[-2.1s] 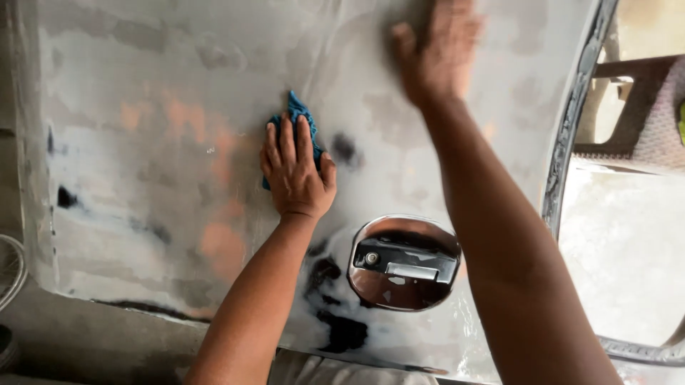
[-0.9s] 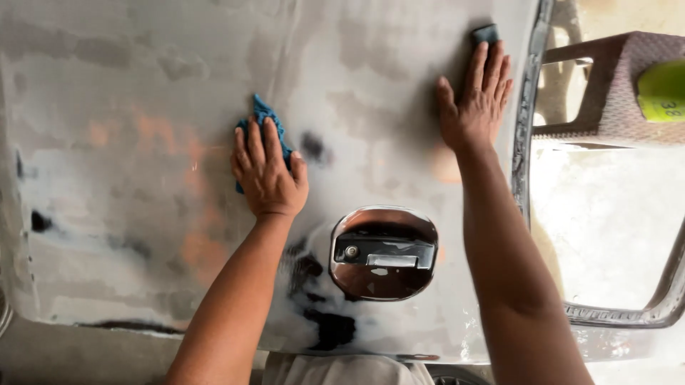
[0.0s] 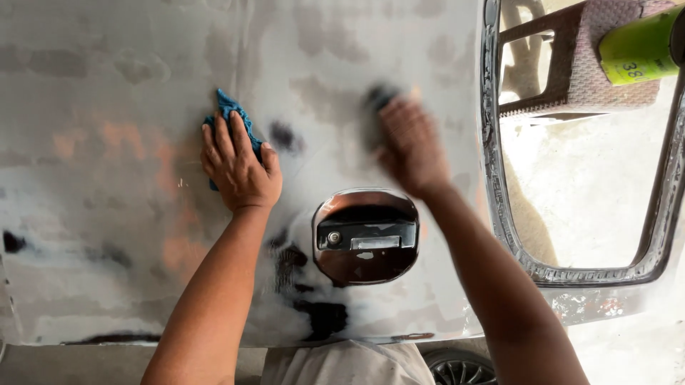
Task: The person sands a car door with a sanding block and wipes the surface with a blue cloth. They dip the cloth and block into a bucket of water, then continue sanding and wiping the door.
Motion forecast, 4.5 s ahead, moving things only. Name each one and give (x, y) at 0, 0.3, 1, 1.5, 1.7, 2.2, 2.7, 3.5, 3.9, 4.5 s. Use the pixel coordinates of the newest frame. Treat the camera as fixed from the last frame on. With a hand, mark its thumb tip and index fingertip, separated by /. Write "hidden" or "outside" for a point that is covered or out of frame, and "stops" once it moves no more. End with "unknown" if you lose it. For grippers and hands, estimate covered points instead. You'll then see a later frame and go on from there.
small dark sanding block: (381, 99) (357, 130) (424, 126) (453, 107) (324, 148) (292, 152) (280, 144) (290, 19) (258, 5) (244, 71)
right hand: (378, 152)/(386, 107) (348, 186)/(367, 136) (401, 170)/(427, 135) (410, 148)/(445, 116) (328, 210)/(328, 158) (312, 191)/(308, 138) (311, 178)/(303, 130) (295, 76)/(296, 29) (267, 59)/(263, 6) (275, 122)/(255, 78)

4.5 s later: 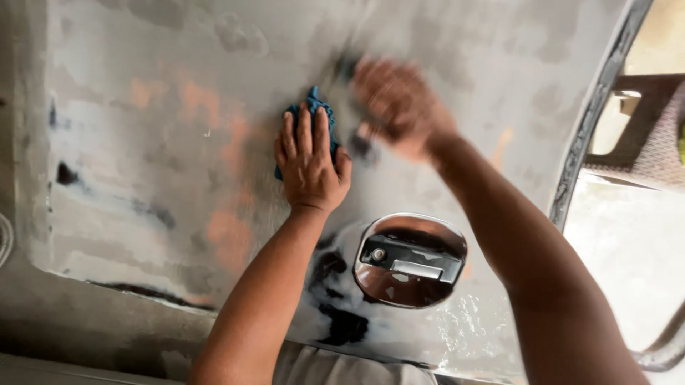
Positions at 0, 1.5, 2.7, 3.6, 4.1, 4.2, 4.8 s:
blue cloth: (311, 119) (318, 118) (317, 121) (454, 182) (495, 348) (460, 344) (468, 337)
small dark sanding block: (350, 68) (522, 148) (483, 166) (478, 331) (548, 365) stops
left hand: (342, 151)/(318, 112) (340, 146)/(321, 108) (339, 148)/(321, 110) (453, 214)/(465, 180) (480, 371)/(505, 352) (444, 369)/(465, 347) (471, 361)/(478, 335)
right hand: (363, 127)/(358, 77) (485, 186)/(522, 160) (450, 208)/(477, 176) (441, 356)/(476, 336) outside/(543, 369) outside/(544, 371) outside/(544, 372)

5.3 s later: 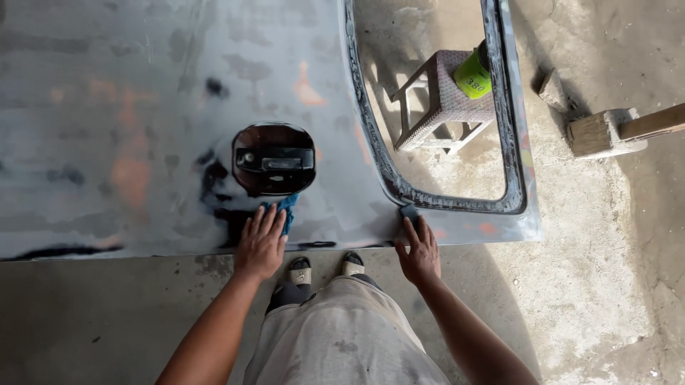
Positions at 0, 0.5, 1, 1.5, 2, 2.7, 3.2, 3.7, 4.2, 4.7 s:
blue cloth: (280, 212) (260, 216) (259, 217) (259, 217) (259, 217) (258, 216) (261, 212) (342, 196) (357, 195) (358, 198)
small dark sanding block: (409, 214) (328, 214) (326, 217) (325, 218) (325, 218) (327, 218) (298, 215) (455, 209) (518, 216) (446, 213)
left hand: (284, 235)/(282, 210) (265, 242)/(264, 214) (263, 244)/(263, 216) (263, 244)/(263, 216) (263, 244)/(262, 216) (261, 246)/(262, 221) (273, 241)/(269, 214) (353, 224)/(351, 198) (368, 223)/(365, 197) (370, 227)/(365, 201)
right hand: (396, 242)/(406, 217) (324, 250)/(329, 218) (323, 259)/(324, 223) (324, 260)/(324, 223) (324, 260)/(324, 223) (323, 261)/(324, 223) (295, 257)/(301, 220) (429, 223)/(450, 210) (494, 223)/(514, 219) (440, 247)/(446, 220)

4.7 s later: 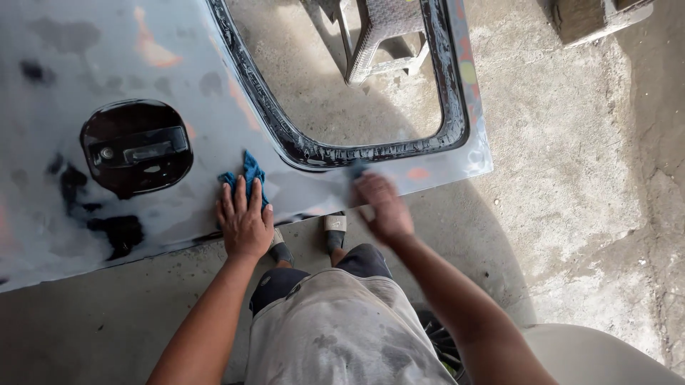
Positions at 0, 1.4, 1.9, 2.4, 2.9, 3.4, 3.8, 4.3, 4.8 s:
blue cloth: (246, 178) (182, 184) (185, 179) (188, 168) (196, 158) (195, 178) (182, 192) (146, 200) (164, 187)
small dark sanding block: (360, 171) (278, 157) (223, 172) (191, 66) (222, 102) (204, 146) (192, 116) (280, 173) (199, 205)
left hand: (269, 207)/(256, 180) (185, 218)/(186, 189) (188, 213)/(187, 184) (197, 201)/(191, 174) (206, 190)/(200, 162) (200, 211)/(199, 182) (183, 227)/(185, 198) (154, 234)/(152, 206) (177, 219)/(168, 190)
right hand: (357, 212)/(361, 180) (265, 200)/(276, 167) (223, 220)/(225, 182) (200, 115)/(201, 75) (235, 148)/(229, 111) (227, 184)/(212, 154) (203, 165)/(198, 126) (277, 216)/(283, 183) (216, 243)/(209, 208)

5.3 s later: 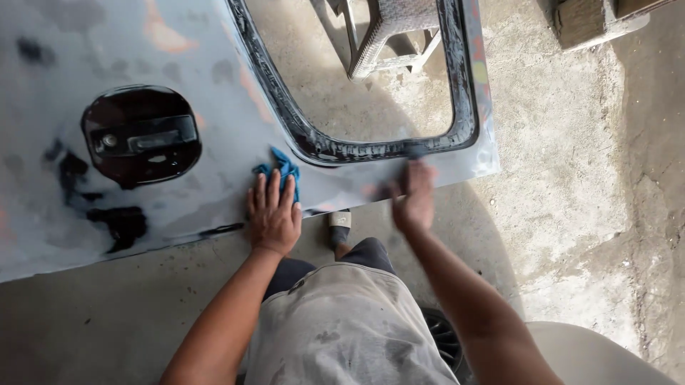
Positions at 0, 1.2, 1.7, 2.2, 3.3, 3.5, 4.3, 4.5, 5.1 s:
blue cloth: (279, 174) (294, 171) (293, 171) (293, 173) (158, 191) (146, 193) (140, 195) stops
small dark sanding block: (414, 152) (483, 150) (361, 179) (354, 178) (341, 159) (260, 169) (166, 208) (259, 171) (193, 197)
left hand: (298, 204)/(289, 175) (310, 202)/(301, 173) (309, 203)/(302, 173) (309, 204)/(301, 174) (172, 223)/(164, 195) (158, 226)/(151, 198) stops
right hand: (390, 183)/(415, 161) (450, 165)/(475, 155) (365, 216)/(366, 183) (350, 219)/(358, 181) (306, 186)/(342, 165) (239, 210)/(265, 175) (170, 254)/(174, 213) (248, 211)/(276, 177) (201, 241)/(201, 203)

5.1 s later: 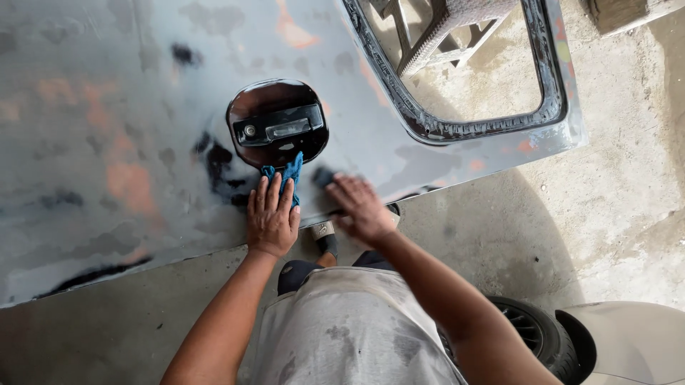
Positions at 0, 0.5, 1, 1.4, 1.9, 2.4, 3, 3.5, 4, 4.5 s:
blue cloth: (284, 176) (285, 177) (284, 177) (284, 176) (320, 159) (308, 49) (193, 170) (99, 184) (114, 221) (126, 215)
small dark sanding block: (324, 179) (312, 180) (391, 144) (389, 137) (343, 128) (323, 23) (260, 8) (186, 183) (139, 195) (340, 167)
left hand: (298, 208)/(289, 179) (298, 209)/(289, 179) (298, 208)/(289, 179) (298, 207)/(289, 177) (335, 192)/(332, 162) (322, 75)/(316, 47) (225, 184)/(199, 171) (132, 202)/(106, 184) (140, 244)/(119, 221) (154, 235)/(133, 213)
right hand: (333, 219)/(331, 183) (316, 224)/(318, 186) (368, 176)/(393, 148) (365, 180)/(379, 148) (346, 170)/(346, 135) (326, 62)/(329, 34) (267, 56)/(268, 15) (216, 225)/(195, 186) (166, 238)/(150, 202) (317, 198)/(344, 172)

